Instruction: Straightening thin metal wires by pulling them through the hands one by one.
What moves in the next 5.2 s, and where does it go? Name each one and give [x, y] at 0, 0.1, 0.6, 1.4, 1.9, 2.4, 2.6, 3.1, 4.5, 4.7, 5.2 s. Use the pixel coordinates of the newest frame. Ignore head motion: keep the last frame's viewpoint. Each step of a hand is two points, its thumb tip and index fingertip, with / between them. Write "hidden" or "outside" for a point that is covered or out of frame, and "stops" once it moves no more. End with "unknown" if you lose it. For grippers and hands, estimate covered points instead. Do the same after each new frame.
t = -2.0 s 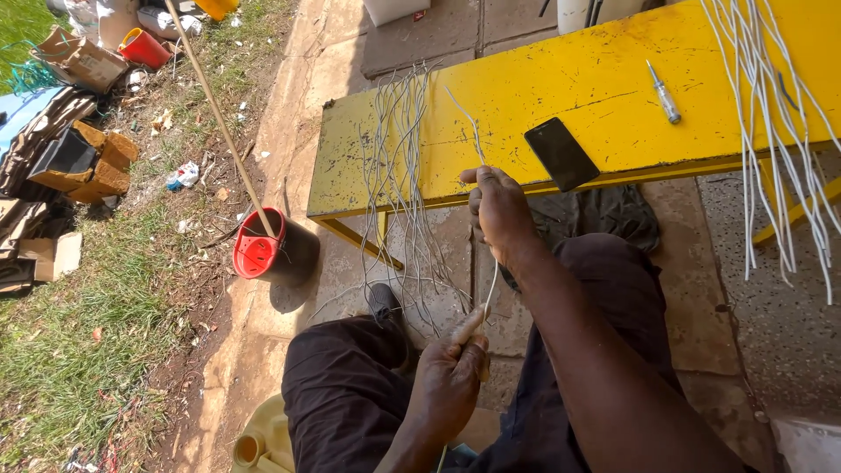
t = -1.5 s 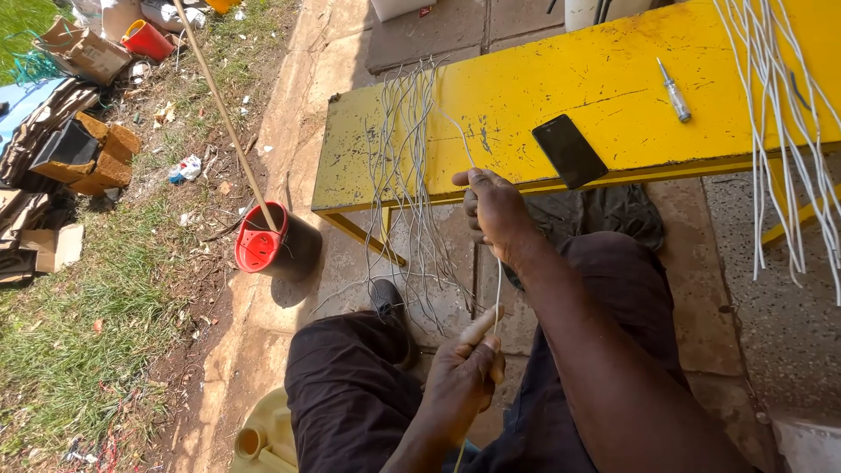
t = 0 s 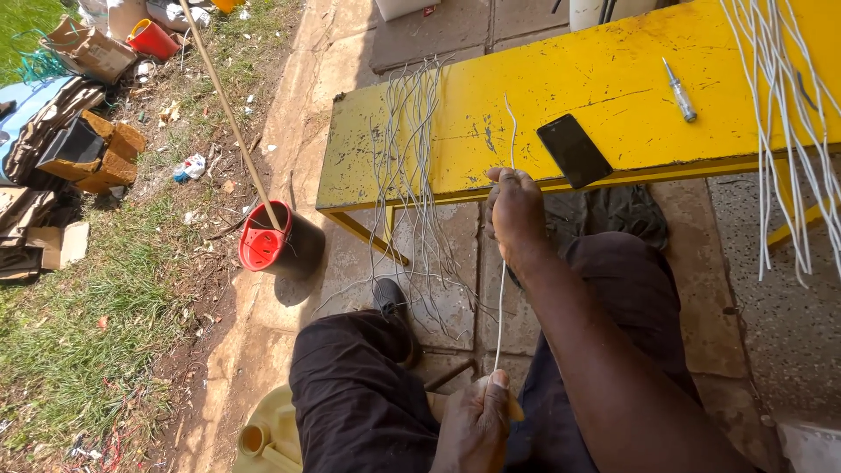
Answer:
thin metal wire: [502, 296] [502, 294] [507, 280] [499, 283] [506, 269] [519, 258] [498, 265] [505, 269] [476, 276] [471, 276] [467, 284]
left hand: [499, 371]/[517, 418] [496, 370]/[516, 413] [495, 339]/[513, 352] [492, 329]/[511, 339] [488, 338]/[509, 351] [475, 346]/[471, 350] [471, 358]/[473, 334] [504, 306]/[506, 258] [481, 284]/[468, 316] [472, 283]/[474, 311] [457, 281]/[484, 292]
right hand: [509, 170]/[489, 170] [511, 171]/[492, 171] [504, 164]/[485, 175] [511, 178]/[515, 192] [539, 141]/[512, 158] [583, 121]/[556, 115] [539, 140]/[517, 127] [529, 147]/[523, 127] [472, 182]/[460, 180] [481, 177]/[469, 175] [491, 173]/[475, 170]

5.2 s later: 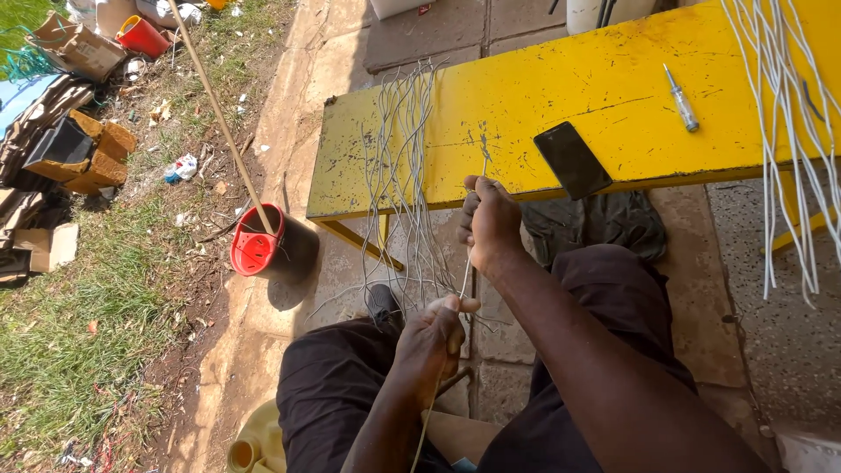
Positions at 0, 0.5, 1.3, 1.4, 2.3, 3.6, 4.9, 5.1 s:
thin metal wire: [461, 298] [471, 313] [472, 316] [471, 312] [470, 323] [469, 317] [476, 322] [467, 325]
left hand: [451, 297]/[479, 307] [461, 313]/[481, 341] [470, 314]/[495, 299] [475, 309]/[496, 291] [474, 331]/[483, 292] [465, 290]/[459, 334] [482, 338]/[486, 310] [472, 342]/[483, 326]
right hand: [486, 182]/[469, 178] [485, 171]/[467, 173] [497, 160]/[489, 188] [500, 160]/[495, 192] [479, 176]/[482, 207] [453, 192]/[464, 221] [430, 216]/[447, 239] [425, 219]/[440, 243]

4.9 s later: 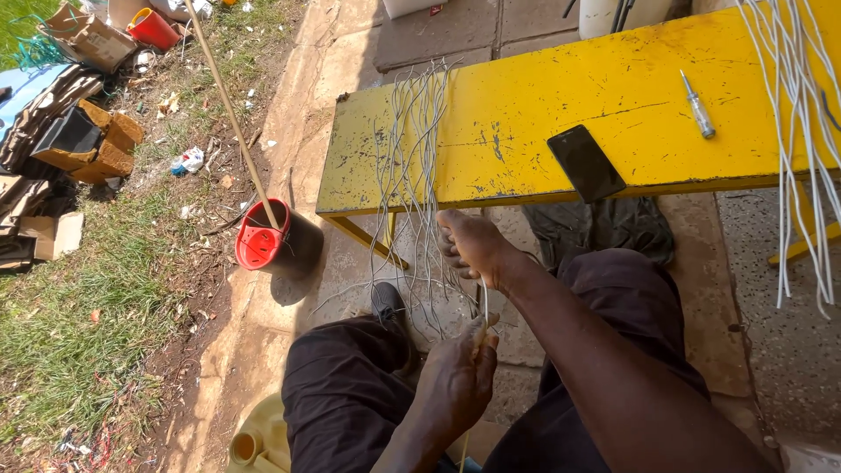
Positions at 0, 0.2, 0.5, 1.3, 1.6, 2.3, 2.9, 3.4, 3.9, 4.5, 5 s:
thin metal wire: [485, 321] [475, 323] [463, 316] [437, 318] [443, 311] [456, 320] [458, 321] [454, 330] [427, 338] [396, 325] [388, 279]
left hand: [491, 336]/[495, 309] [481, 340]/[492, 325] [463, 318]/[484, 310] [437, 311]/[459, 301] [443, 317]/[465, 303] [456, 326]/[475, 318] [458, 325]/[478, 326] [454, 330]/[478, 329] [423, 339]/[445, 345] [394, 328]/[413, 316] [369, 318]/[373, 323]
right hand: [441, 214]/[458, 238] [436, 216]/[450, 241] [429, 213]/[443, 245] [483, 204]/[469, 242] [471, 201]/[471, 245] [442, 210]/[432, 247] [447, 221]/[440, 249] [470, 228]/[461, 263] [441, 236]/[432, 263] [415, 270]/[409, 306] [351, 410]/[379, 419]

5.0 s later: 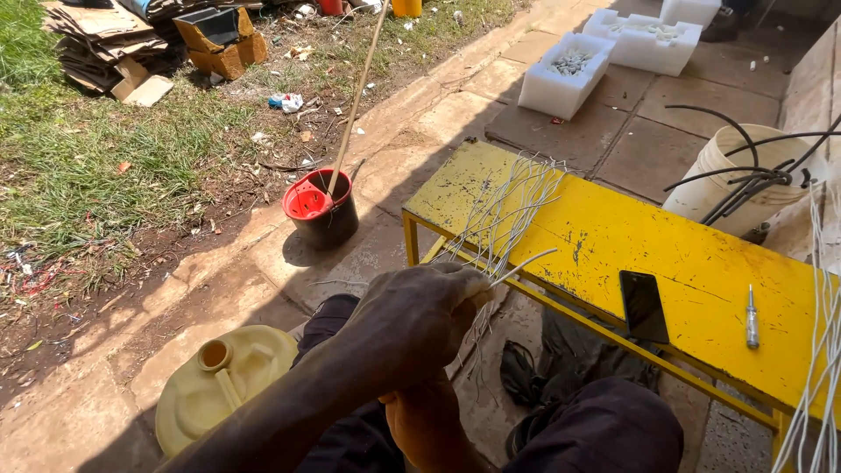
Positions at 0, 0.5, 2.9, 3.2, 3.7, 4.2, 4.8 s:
thin metal wire: [493, 284] outside [544, 259] [521, 273] [536, 252] [557, 248] [539, 248]
right hand: [381, 368]/[404, 389] [468, 57]/[481, 17] [530, 293]/[518, 323] [520, 291]/[518, 318] [526, 293]/[525, 328] [544, 283]/[544, 316] [533, 296]/[538, 335]

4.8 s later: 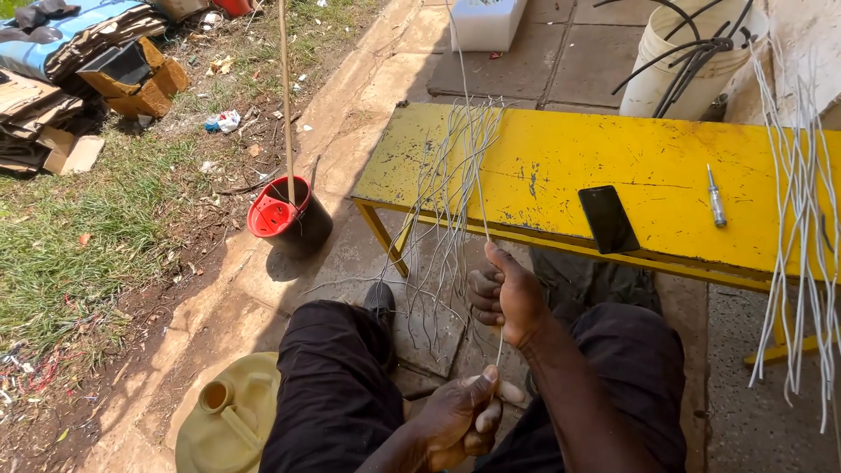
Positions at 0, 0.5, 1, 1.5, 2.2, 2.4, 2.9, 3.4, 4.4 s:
thin metal wire: [481, 200] [537, 193] [544, 197] [528, 207] [505, 225] [515, 225] [498, 240] [536, 213] [536, 156]
left hand: [491, 367]/[519, 399] [479, 373]/[500, 405] [526, 407]/[535, 408] [525, 419]/[535, 420] [498, 379]/[518, 375] [494, 373]/[515, 381] [503, 391]/[507, 387] [506, 375]/[515, 372] [478, 349]/[483, 364]
right hand: [490, 249]/[506, 285] [530, 230]/[533, 264] [538, 228]/[532, 263] [528, 236]/[523, 268] [507, 241]/[483, 246] [513, 242]/[490, 232] [499, 248]/[480, 247] [528, 238]/[507, 236] [509, 254]/[494, 237]

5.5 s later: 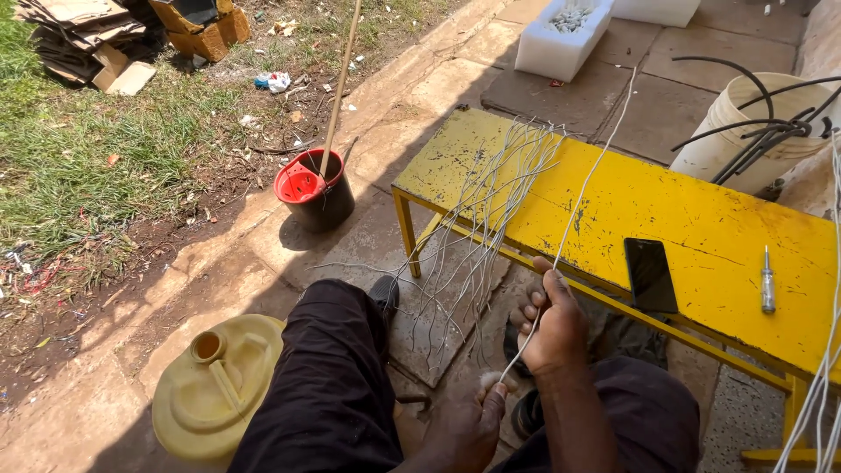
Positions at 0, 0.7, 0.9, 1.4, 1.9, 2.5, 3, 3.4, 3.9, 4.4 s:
thin metal wire: [562, 244] [532, 257] [537, 249] [562, 232] [570, 233] [582, 252] [597, 238] [560, 220] [550, 232] [570, 220]
left hand: [501, 384]/[512, 395] [495, 380]/[488, 406] [494, 379]/[481, 405] [493, 364]/[473, 407] [510, 376]/[496, 416] [506, 375]/[495, 415] [508, 376]/[493, 416] [493, 364]/[490, 407] [519, 411]/[505, 412] [509, 405]/[499, 398]
right hand: [552, 275]/[535, 262] [530, 279]/[509, 266] [529, 280]/[513, 263] [546, 267]/[536, 293] [555, 273]/[552, 296] [561, 278]/[560, 298] [571, 278]/[563, 296] [547, 269]/[524, 292] [545, 271]/[538, 302] [552, 270]/[539, 303]

